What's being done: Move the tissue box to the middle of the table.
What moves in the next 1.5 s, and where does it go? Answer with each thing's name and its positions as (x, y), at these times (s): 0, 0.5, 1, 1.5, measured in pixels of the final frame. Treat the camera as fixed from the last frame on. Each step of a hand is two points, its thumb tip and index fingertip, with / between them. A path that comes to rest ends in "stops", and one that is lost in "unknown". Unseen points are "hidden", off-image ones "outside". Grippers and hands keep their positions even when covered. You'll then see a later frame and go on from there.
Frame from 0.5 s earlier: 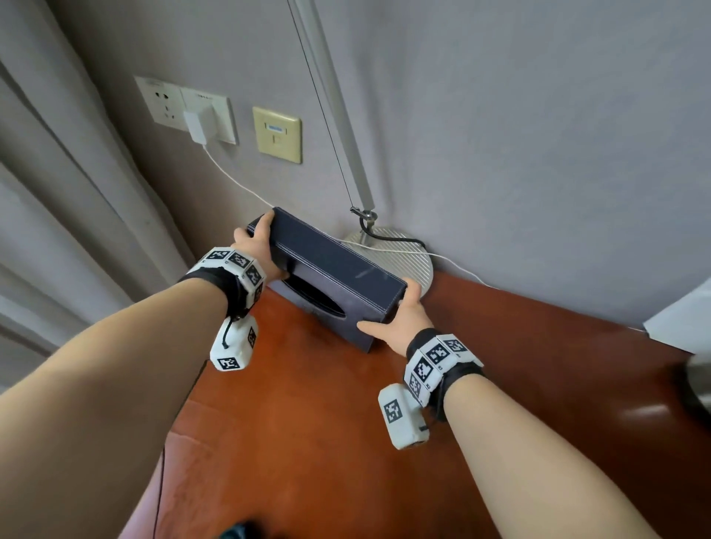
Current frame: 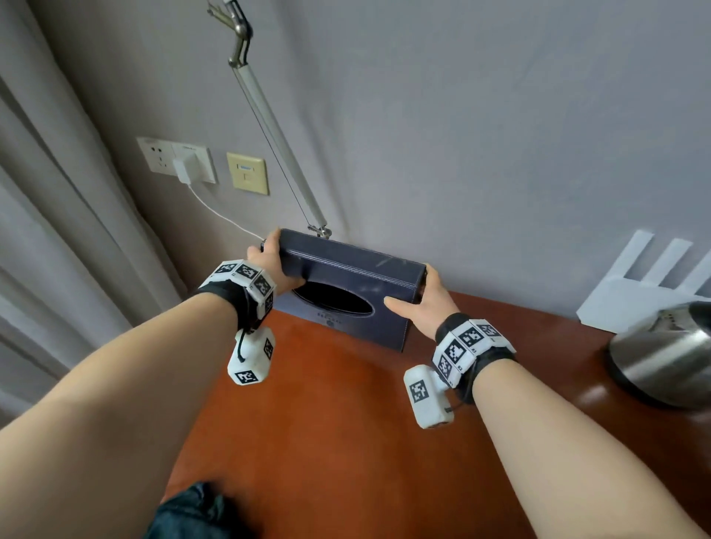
dark blue tissue box: (342, 289) (549, 317) (543, 326) (526, 329)
left hand: (304, 278)/(277, 229) (506, 310)/(480, 241) (507, 323)/(491, 279) (498, 326)/(484, 292)
right hand: (381, 300)/(412, 268) (633, 307)/(636, 295) (605, 309)/(613, 315) (573, 321)/(593, 318)

